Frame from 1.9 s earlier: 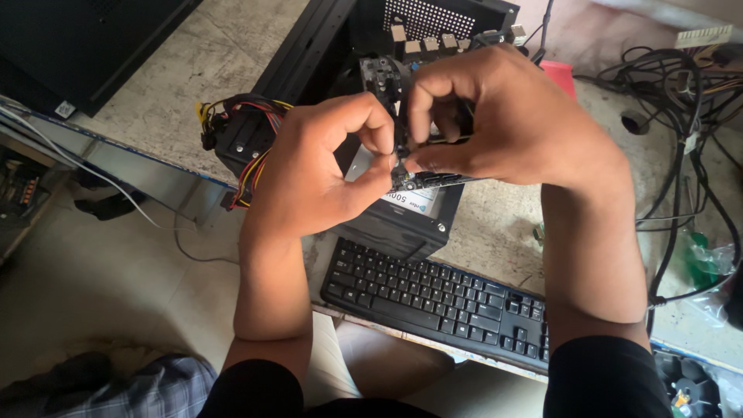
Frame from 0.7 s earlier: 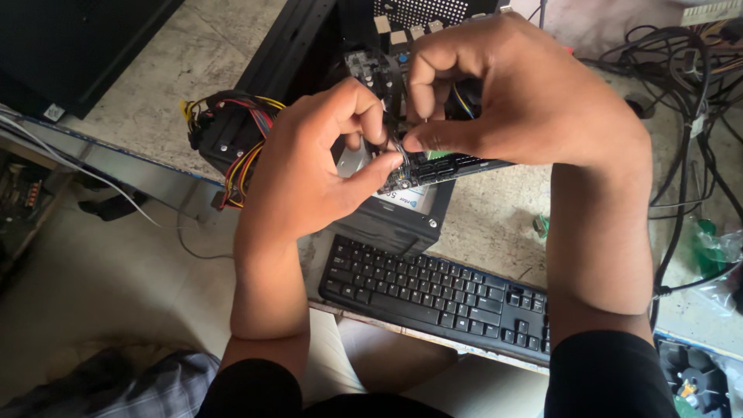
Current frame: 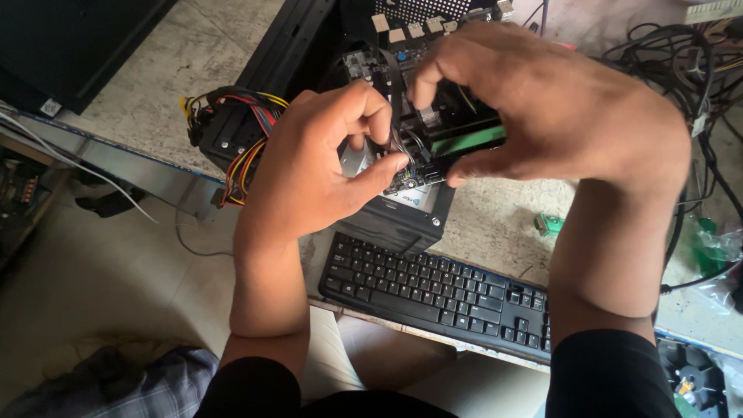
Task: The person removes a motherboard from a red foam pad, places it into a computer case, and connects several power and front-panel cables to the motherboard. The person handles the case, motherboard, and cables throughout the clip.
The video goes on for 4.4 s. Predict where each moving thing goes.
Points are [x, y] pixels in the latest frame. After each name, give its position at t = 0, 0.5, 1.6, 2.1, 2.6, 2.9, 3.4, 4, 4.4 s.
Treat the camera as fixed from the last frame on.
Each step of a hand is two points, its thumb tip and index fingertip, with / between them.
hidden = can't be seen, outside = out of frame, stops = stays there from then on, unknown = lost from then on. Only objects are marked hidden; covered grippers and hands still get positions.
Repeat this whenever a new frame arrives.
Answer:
left hand: [403, 166]/[371, 142] [396, 159]/[370, 137] [391, 151]/[366, 127] [390, 149]/[363, 125] [394, 154]/[369, 127] [397, 154]/[372, 128] [397, 163]/[371, 133] [378, 159]/[367, 128] [385, 152]/[371, 136]
right hand: [452, 180]/[423, 100] [457, 185]/[428, 113] [449, 185]/[432, 113] stops

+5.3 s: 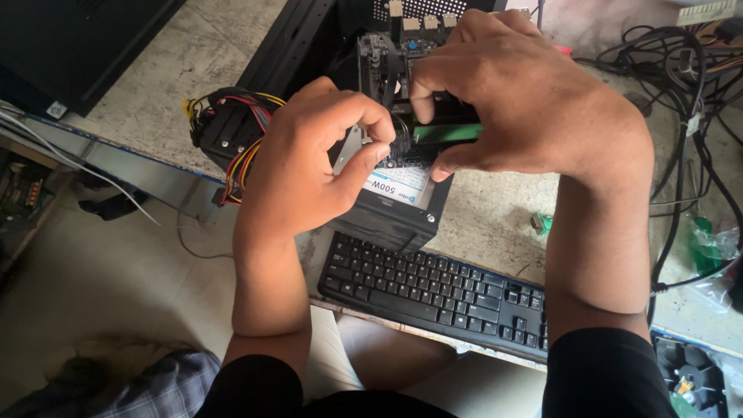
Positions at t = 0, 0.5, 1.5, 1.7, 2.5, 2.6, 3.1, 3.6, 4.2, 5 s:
left hand: [383, 147]/[378, 136] [388, 152]/[379, 115] [390, 141]/[370, 121] [391, 145]/[372, 127] [385, 140]/[371, 119] [387, 141]/[372, 119] [385, 141]/[367, 121] [387, 141]/[369, 124] [386, 146]/[371, 116] [386, 148]/[373, 100]
right hand: [435, 182]/[433, 120] [433, 182]/[434, 120] [435, 173]/[438, 116] [435, 174]/[437, 116] [437, 172]/[436, 114] [436, 171]/[435, 113] [435, 172]/[436, 115] [437, 172]/[436, 115] [436, 179]/[431, 116] [425, 173]/[411, 121]

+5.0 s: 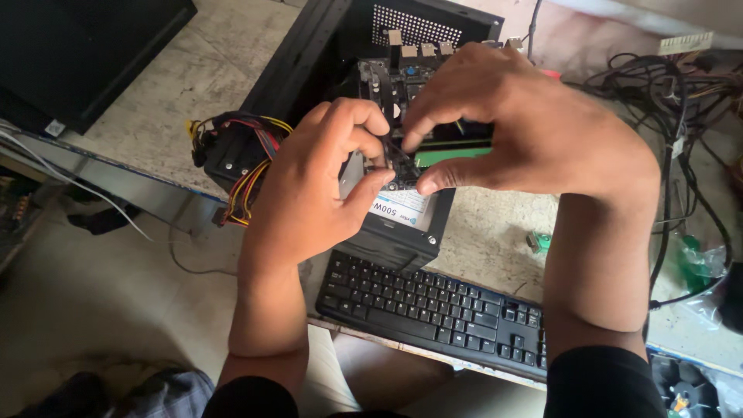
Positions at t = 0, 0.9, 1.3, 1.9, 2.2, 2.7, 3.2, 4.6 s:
black motherboard with cooler fan: [443, 125] [434, 126] [433, 126] [430, 121] [430, 123] stops
left hand: [388, 171]/[376, 126] [390, 176]/[385, 139] [393, 173]/[382, 142] [389, 173]/[379, 142] [386, 174]/[380, 143] [390, 179]/[380, 149] stops
right hand: [427, 197]/[413, 147] [408, 179]/[403, 156] [420, 171]/[419, 152] [410, 187]/[396, 172] [409, 184]/[403, 173] [414, 190]/[404, 177] [412, 192]/[405, 175] [415, 188]/[405, 169]

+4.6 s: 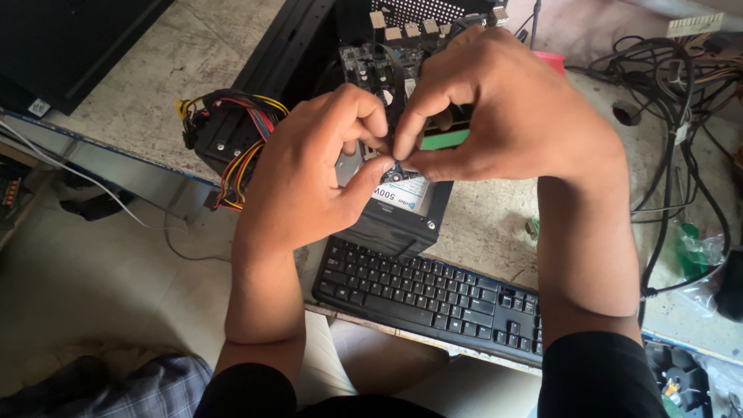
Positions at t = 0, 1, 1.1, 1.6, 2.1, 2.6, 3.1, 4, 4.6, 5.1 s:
right hand: [414, 171]/[404, 151] [411, 169]/[401, 156] [412, 170]/[400, 159] [422, 155]/[403, 149] [417, 154]/[399, 144] [418, 156]/[398, 153] [418, 168]/[406, 155] [418, 169]/[400, 155] [412, 164]/[403, 153] [414, 169]/[427, 145]

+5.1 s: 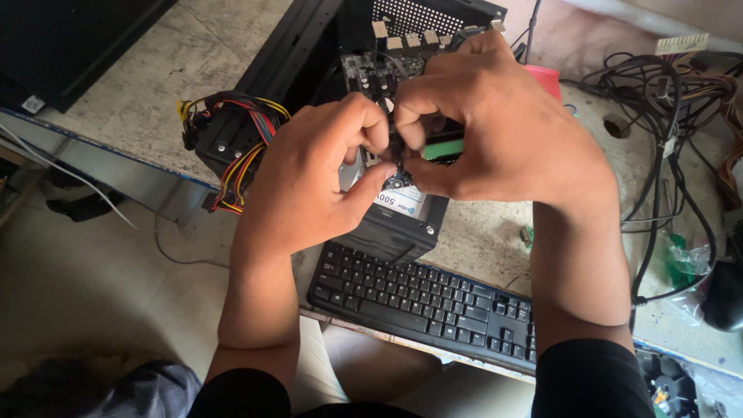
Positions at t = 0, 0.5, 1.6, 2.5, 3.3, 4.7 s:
black motherboard with cooler fan: [432, 114] [433, 114] [433, 113] [436, 111] [461, 107] [435, 112]
black front-panel cable: [392, 121] [394, 122] [389, 120] [384, 121] [384, 102] [390, 114]
left hand: [393, 170]/[376, 145] [388, 169]/[373, 146] [397, 174]/[382, 130] [390, 168]/[371, 113] [384, 173]/[367, 123] [388, 166]/[373, 117]
right hand: [415, 174]/[428, 151] [406, 169]/[442, 155] [410, 166]/[441, 152] [408, 171]/[394, 147] [437, 412]/[415, 399] [411, 174]/[396, 158]

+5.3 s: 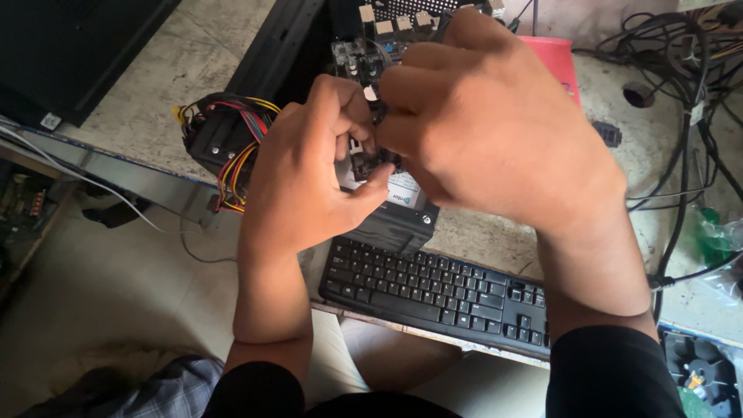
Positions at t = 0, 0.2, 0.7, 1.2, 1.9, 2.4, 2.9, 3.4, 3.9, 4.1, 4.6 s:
black front-panel cable: [378, 107] [377, 107] [372, 112] [375, 111] [371, 112] [369, 113] [371, 116] [378, 115] [381, 116] [381, 115] [375, 122]
left hand: [386, 168]/[359, 114] [388, 164]/[362, 112] [390, 155]/[360, 118] [389, 169]/[362, 122] [385, 158]/[362, 144] [387, 157]/[369, 148] [388, 164]/[365, 159] [368, 164]/[354, 133] [370, 162]/[352, 136] stops
right hand: [400, 158]/[411, 146] [395, 162]/[406, 147] [416, 164]/[387, 147] [404, 157]/[401, 135] [414, 140]/[392, 129] [416, 143]/[390, 130] [406, 154]/[399, 141] [406, 167]/[394, 141] [404, 174]/[386, 147] [403, 175]/[385, 148] [401, 162]/[401, 143]

